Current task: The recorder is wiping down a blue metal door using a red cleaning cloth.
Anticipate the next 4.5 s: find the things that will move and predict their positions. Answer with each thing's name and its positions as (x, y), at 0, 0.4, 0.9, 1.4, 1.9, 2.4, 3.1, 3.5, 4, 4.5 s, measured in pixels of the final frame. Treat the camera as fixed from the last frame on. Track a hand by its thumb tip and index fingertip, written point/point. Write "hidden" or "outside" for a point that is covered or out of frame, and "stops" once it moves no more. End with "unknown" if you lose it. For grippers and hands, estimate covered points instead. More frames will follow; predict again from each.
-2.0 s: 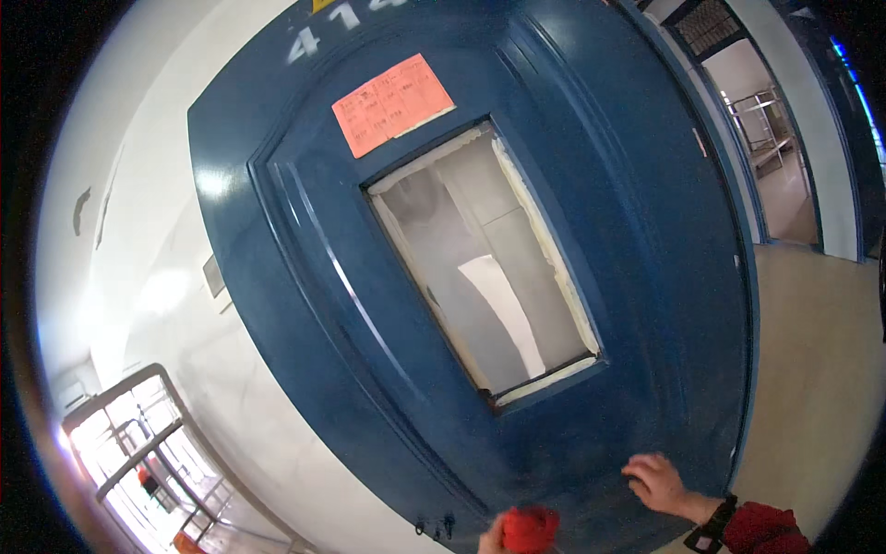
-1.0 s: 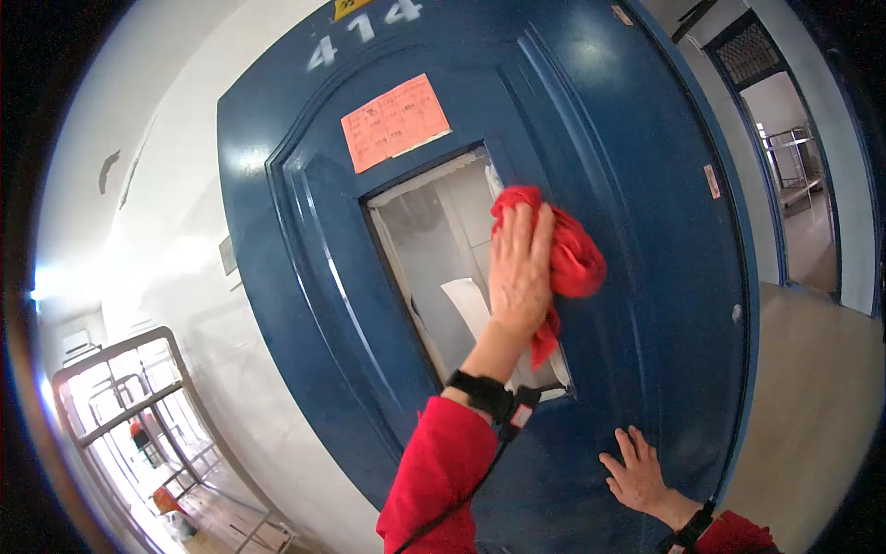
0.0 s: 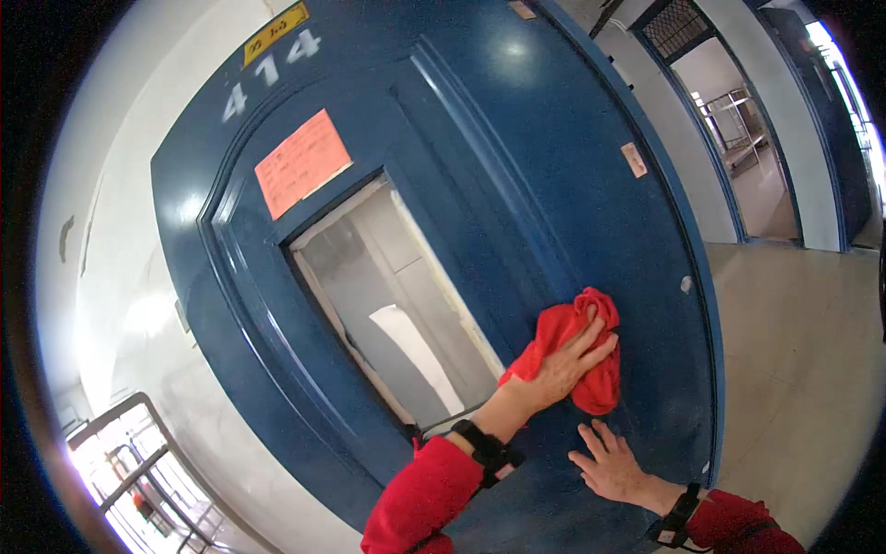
red cleaning cloth: (579, 349) (444, 171) (541, 250) (659, 351) (487, 204) (566, 446) (279, 333) (461, 523) (297, 429) (405, 535)
left hand: (575, 366)/(612, 340) (446, 181)/(443, 135) (526, 239)/(546, 199) (661, 348)/(682, 330) (483, 198)/(467, 149) (562, 452)/(583, 429) (265, 330)/(237, 298) (453, 534)/(461, 514) (310, 445)/(290, 422) (412, 548)/(406, 529)
right hand: (586, 476)/(573, 457) (581, 477)/(570, 459) (605, 509)/(597, 495) (646, 526)/(642, 517) (672, 545)/(665, 540) outside outside outside outside outside

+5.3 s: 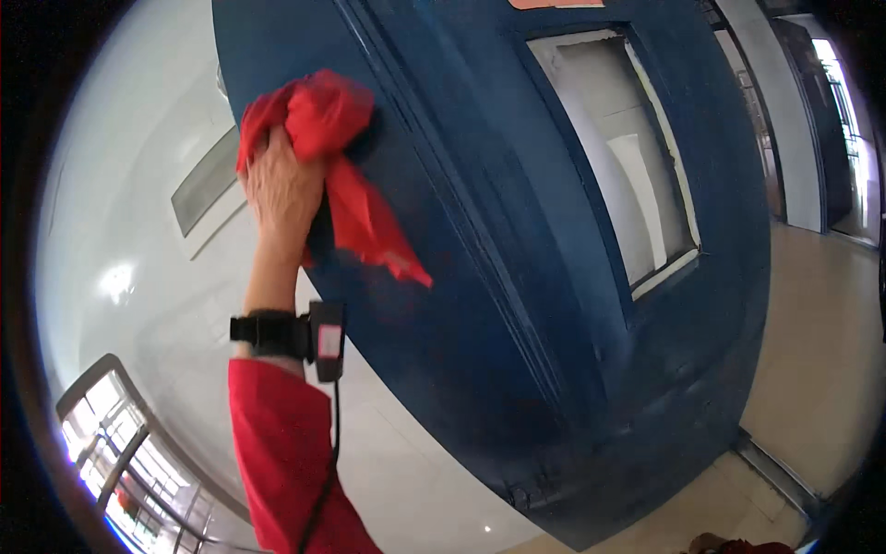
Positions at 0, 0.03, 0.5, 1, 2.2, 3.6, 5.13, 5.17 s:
red cleaning cloth: (318, 138) (317, 136) (476, 346) (373, 234) (597, 303) (604, 451) (686, 375) (680, 390)
left hand: (315, 155)/(292, 135) (313, 146)/(288, 126) (443, 347)/(459, 314) (374, 248)/(321, 208) (576, 293)/(604, 263) (595, 445)/(619, 433) (660, 393)/(686, 371) (655, 404)/(682, 380)
right hand: (698, 553)/(694, 549) outside/(692, 553) outside/(682, 552) outside outside outside outside outside

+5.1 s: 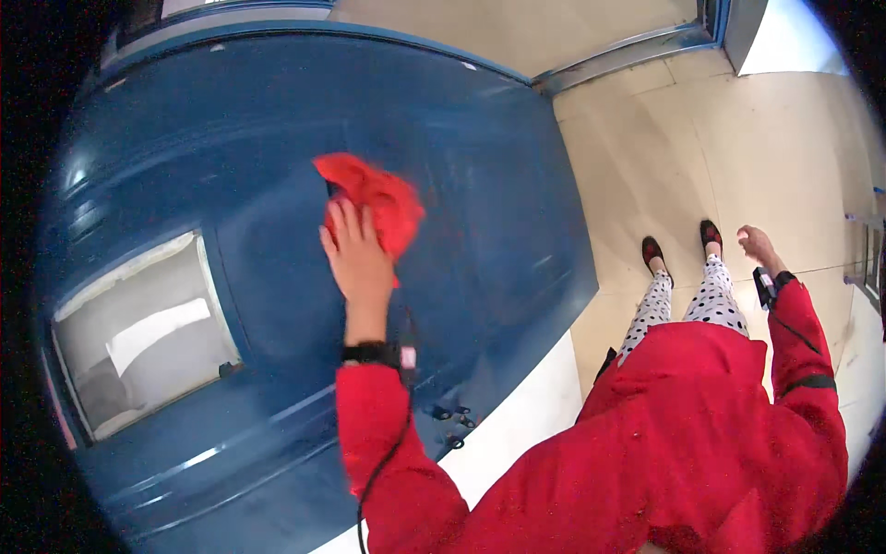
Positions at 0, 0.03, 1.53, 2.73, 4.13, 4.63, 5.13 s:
red cleaning cloth: (377, 208) (393, 219) (411, 159) (396, 159) (482, 244) (476, 190) (511, 307)
left hand: (386, 250)/(369, 210) (398, 258)/(379, 217) (391, 165)/(382, 145) (374, 165)/(368, 139) (468, 251)/(468, 231) (457, 187)/(455, 169) (501, 302)/(505, 286)
right hand: (740, 244)/(739, 238) (739, 245)/(738, 239) (730, 238)/(729, 231) (741, 260)/(738, 256) (757, 275)/(755, 268) (748, 260)/(747, 254) (755, 304)/(755, 299)

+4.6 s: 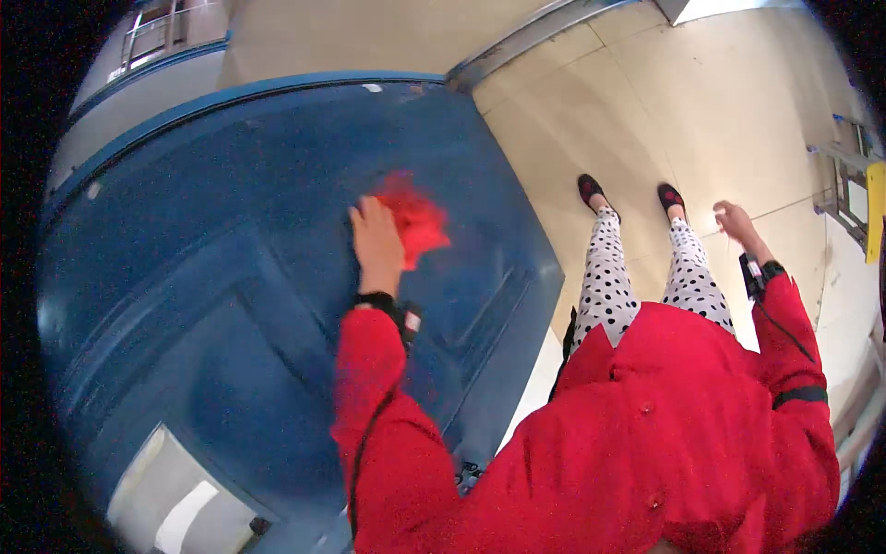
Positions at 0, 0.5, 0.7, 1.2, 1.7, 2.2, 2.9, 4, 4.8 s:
red cleaning cloth: (410, 223) (484, 329) (468, 289) (462, 239) (439, 206) (495, 297) (454, 158) (491, 261) (482, 196)
left hand: (389, 227)/(380, 206) (472, 328)/(470, 308) (455, 288)/(452, 268) (446, 248)/(442, 226) (419, 203)/(414, 186) (484, 296)/(484, 279) (449, 169)/(448, 151) (486, 265)/(482, 260) (475, 209)/(471, 198)
right hand: (717, 217)/(714, 209) (731, 259)/(729, 253) (728, 253)/(726, 246) (715, 218)/(712, 210) (714, 246)/(712, 239) (714, 254)/(711, 250) (712, 236)/(710, 230) (706, 243)/(703, 237) (717, 249)/(713, 244)

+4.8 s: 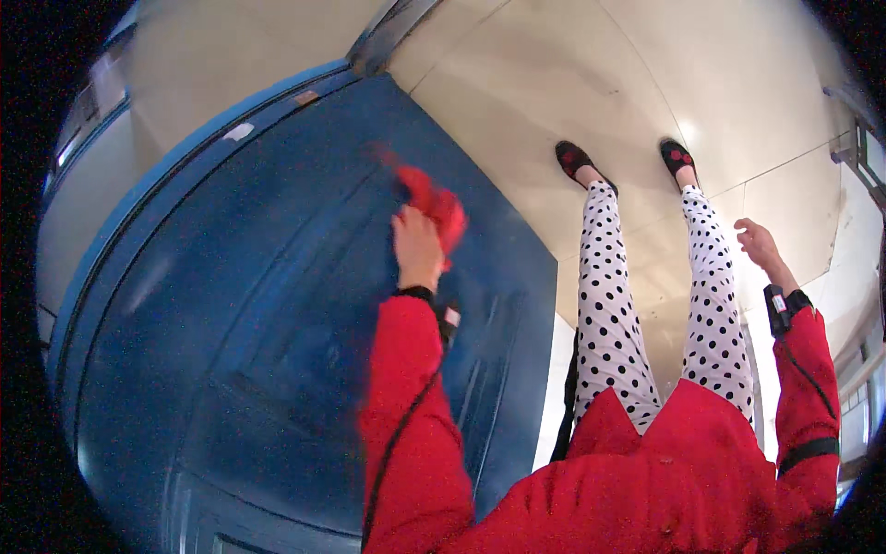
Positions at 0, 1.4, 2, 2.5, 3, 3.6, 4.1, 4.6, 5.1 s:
red cleaning cloth: (435, 213) (431, 347) (302, 267) (377, 199) (500, 295) (419, 177) (487, 286) (426, 196) (486, 279)
left hand: (430, 235)/(422, 219) (421, 371)/(420, 341) (293, 292)/(278, 259) (362, 218)/(352, 188) (490, 305)/(488, 284) (418, 201)/(409, 181) (474, 295)/(468, 275) (423, 224)/(415, 208) (476, 294)/(469, 284)
right hand: (741, 238)/(736, 228) (731, 238)/(726, 225) (755, 212)/(751, 199) (733, 262)/(730, 252) (745, 262)/(740, 253) (749, 210)/(744, 199) (721, 246)/(716, 238) (727, 195)/(724, 187) (719, 234)/(715, 224)

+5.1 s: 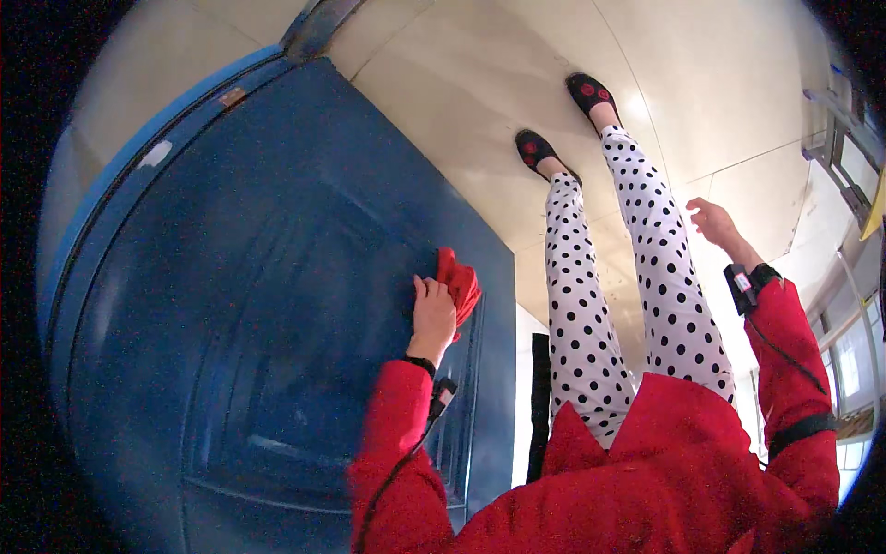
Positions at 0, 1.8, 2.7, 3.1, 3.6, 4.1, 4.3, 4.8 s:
red cleaning cloth: (454, 289) (480, 290) (449, 250) (449, 247) (448, 257) (455, 264) (468, 280) (328, 153)
left hand: (446, 307)/(438, 296) (472, 310)/(467, 292) (438, 261)/(432, 243) (448, 261)/(441, 248) (439, 265)/(433, 250) (452, 276)/(447, 264) (460, 287)/(454, 274) (332, 174)/(323, 160)
right hand: (692, 219)/(688, 209) (689, 213)/(685, 203) (691, 217)/(686, 207) (697, 209)/(692, 200) (696, 208)/(693, 199) (682, 210)/(679, 201) (684, 221)/(679, 211) (708, 167)/(703, 157)

